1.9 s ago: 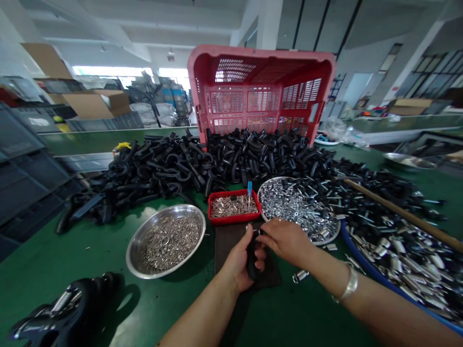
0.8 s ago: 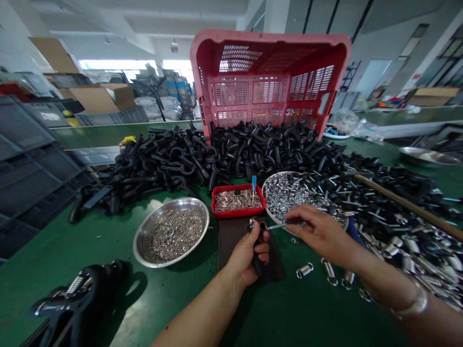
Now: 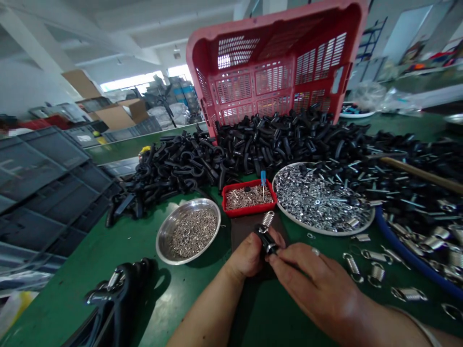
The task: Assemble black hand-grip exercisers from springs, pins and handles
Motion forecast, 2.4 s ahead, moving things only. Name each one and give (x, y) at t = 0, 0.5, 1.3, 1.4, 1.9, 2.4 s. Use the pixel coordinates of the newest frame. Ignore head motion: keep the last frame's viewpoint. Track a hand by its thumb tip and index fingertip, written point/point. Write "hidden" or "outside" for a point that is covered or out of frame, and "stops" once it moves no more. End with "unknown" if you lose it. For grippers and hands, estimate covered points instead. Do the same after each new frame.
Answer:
black grip handle with spring slot: (263, 241) (263, 236) (264, 236) (262, 235) (261, 245) (269, 233)
steel coil spring: (268, 220) (259, 212) (258, 213) (256, 215) (257, 216) (265, 214)
adjusting bolt with black knob: (271, 249) (277, 226) (279, 227) (275, 224) (273, 223) (276, 232)
left hand: (253, 234)/(276, 246) (267, 224)/(272, 229) (275, 226)/(275, 221) (270, 221)/(272, 222) (267, 217)/(267, 225) (288, 239)/(275, 230)
right hand: (285, 267)/(265, 261) (284, 233)/(281, 226) (286, 217)/(293, 248) (279, 222)/(282, 228) (277, 222)/(282, 228) (282, 223)/(287, 253)

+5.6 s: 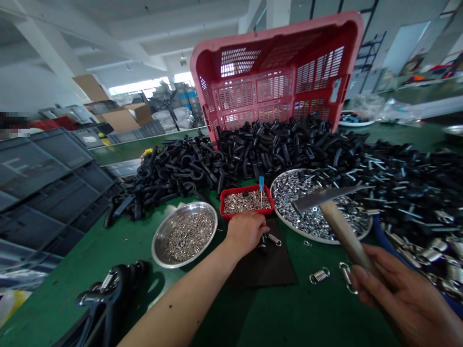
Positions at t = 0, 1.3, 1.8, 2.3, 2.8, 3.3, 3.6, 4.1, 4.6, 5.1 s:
black grip handle with spring slot: (260, 242) (253, 242) (252, 242) (247, 238) (268, 243) (274, 244) (273, 247) (265, 251) (265, 256) (273, 265)
plain black grip handle: hidden hidden hidden hidden hidden hidden (243, 224) (239, 226) (229, 234) (245, 242)
steel coil spring: (274, 239) (273, 240) (272, 237) (267, 220) (284, 221) (286, 218) (283, 216) (272, 221) (276, 222) (275, 231)
wooden-handled hammer: (347, 241) (300, 242) (305, 241) (337, 226) (370, 211) stops
left hand: (268, 228)/(262, 228) (269, 258)/(255, 230) (269, 256)/(254, 231) (278, 256)/(250, 226) (205, 190)/(194, 186) unknown
right hand: (352, 272)/(348, 254) (315, 264)/(301, 233) (316, 260)/(300, 232) unknown

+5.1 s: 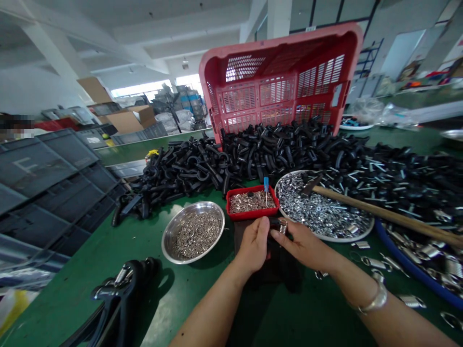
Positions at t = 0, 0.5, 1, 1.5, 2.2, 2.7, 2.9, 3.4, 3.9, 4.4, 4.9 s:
black grip handle with spring slot: (284, 258) (294, 268) (278, 248) (267, 242) (264, 248) (264, 248) (264, 248) (264, 248) (264, 248) (264, 248) (271, 248)
plain black grip handle: (270, 227) (280, 232) (268, 226) (266, 225) (261, 230) (261, 230) (261, 230) (261, 230) (261, 230) (261, 230) (269, 224)
left hand: (266, 217)/(274, 233) (272, 223)/(278, 238) (292, 258)/(262, 220) (287, 266)/(265, 223) (250, 204)/(250, 203) (250, 203)/(248, 205) (261, 220)/(257, 219) (269, 225)/(265, 228) (267, 227)/(264, 228) (270, 232)/(264, 233) (286, 264)/(269, 233)
right hand: (273, 232)/(268, 232) (272, 239)/(278, 247) (272, 220)/(265, 227) (261, 202)/(259, 202) (280, 211)/(278, 213) (293, 236)/(280, 226) (292, 224)/(280, 220) (281, 223)/(282, 227) (281, 222)/(281, 225) (282, 222)/(283, 225) (283, 225)/(281, 227)

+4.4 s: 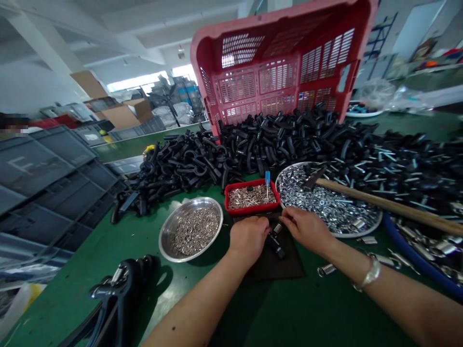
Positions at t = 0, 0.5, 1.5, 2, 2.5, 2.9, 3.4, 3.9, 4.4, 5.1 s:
black grip handle with spring slot: (268, 246) (270, 250) (267, 252) (265, 252) (261, 260) (262, 254) (260, 250) (256, 251) (249, 251) (248, 253)
plain black grip handle: (272, 224) (266, 224) (270, 230) (267, 233) (263, 238) (261, 246) (249, 243) (245, 230) (239, 231) (238, 230)
adjusting bolt with black knob: (279, 251) (279, 251) (274, 250) (273, 250) (272, 254) (265, 237) (257, 220) (256, 218) (253, 218) (251, 220)
wooden-handled hammer: (379, 202) (379, 202) (372, 198) (342, 248) (367, 202) (382, 209) stops
small blue-handled screwdriver: (268, 181) (268, 181) (268, 181) (268, 181) (268, 181) (268, 181) (268, 181) (263, 176) (277, 202) (281, 211)
left hand: (270, 228)/(264, 229) (287, 261)/(269, 229) (288, 269)/(269, 216) (286, 267)/(268, 217) (281, 267)/(264, 234) (275, 247)/(264, 231) (262, 223)/(251, 223) (261, 221)/(253, 211) stops
right hand: (283, 217)/(284, 221) (284, 221)/(282, 222) (367, 202)/(371, 203) (384, 280)/(370, 247) (374, 213)/(368, 198) (282, 237)/(272, 232) (278, 225)/(276, 226) (262, 182)/(267, 179) (273, 203)/(281, 193) (271, 216)/(279, 211)

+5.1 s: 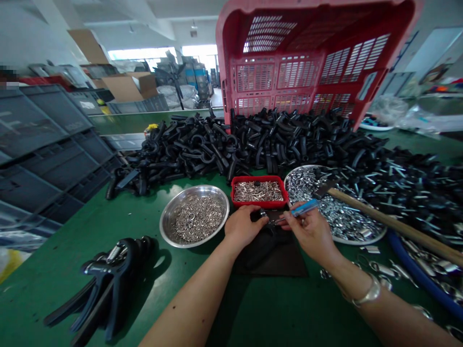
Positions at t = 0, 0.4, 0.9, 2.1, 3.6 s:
black grip handle with spring slot: (268, 249) (265, 250) (264, 250) (271, 252) (245, 237)
plain black grip handle: (257, 224) (255, 224) (255, 225) (260, 242) (244, 217)
small blue-handled screwdriver: (300, 210) (291, 214) (294, 182) (275, 180) (275, 180)
left hand: (268, 217)/(260, 208) (265, 217)/(259, 209) (265, 218)/(259, 210) (270, 229)/(264, 217) (245, 208)/(254, 209)
right hand: (285, 214)/(291, 210) (282, 215)/(286, 214) (279, 186)/(285, 187) (284, 244)/(279, 220) (274, 208)/(272, 212)

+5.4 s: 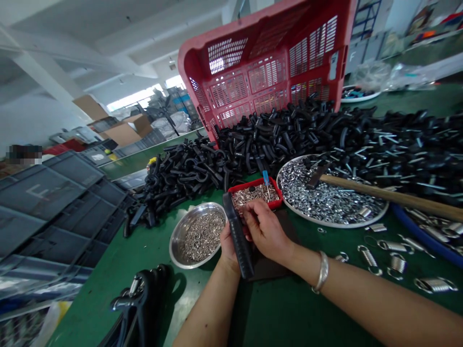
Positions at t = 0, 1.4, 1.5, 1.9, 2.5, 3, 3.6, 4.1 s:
black grip handle with spring slot: (239, 241) (276, 254) (277, 255) (278, 256) (278, 256) (278, 256) (278, 256) (272, 252)
plain black grip handle: (233, 222) (259, 238) (259, 237) (256, 243) (256, 243) (256, 243) (256, 243) (252, 236)
steel coil spring: hidden (278, 223) (278, 222) (278, 223) (277, 223) (276, 224) (276, 224) (268, 224)
left hand: (234, 215)/(250, 223) (267, 225)/(257, 217) (267, 226)/(258, 218) (220, 231)/(217, 229) (205, 224)/(208, 223) (239, 221)/(241, 222) (260, 230)/(259, 229) (256, 226)/(258, 229)
right hand: (248, 211)/(245, 214) (295, 237)/(280, 233) (292, 227)/(280, 225) (237, 209)/(232, 209) (208, 226)/(212, 225) (277, 211)/(276, 212) (285, 223)/(283, 223) (266, 225)/(260, 223)

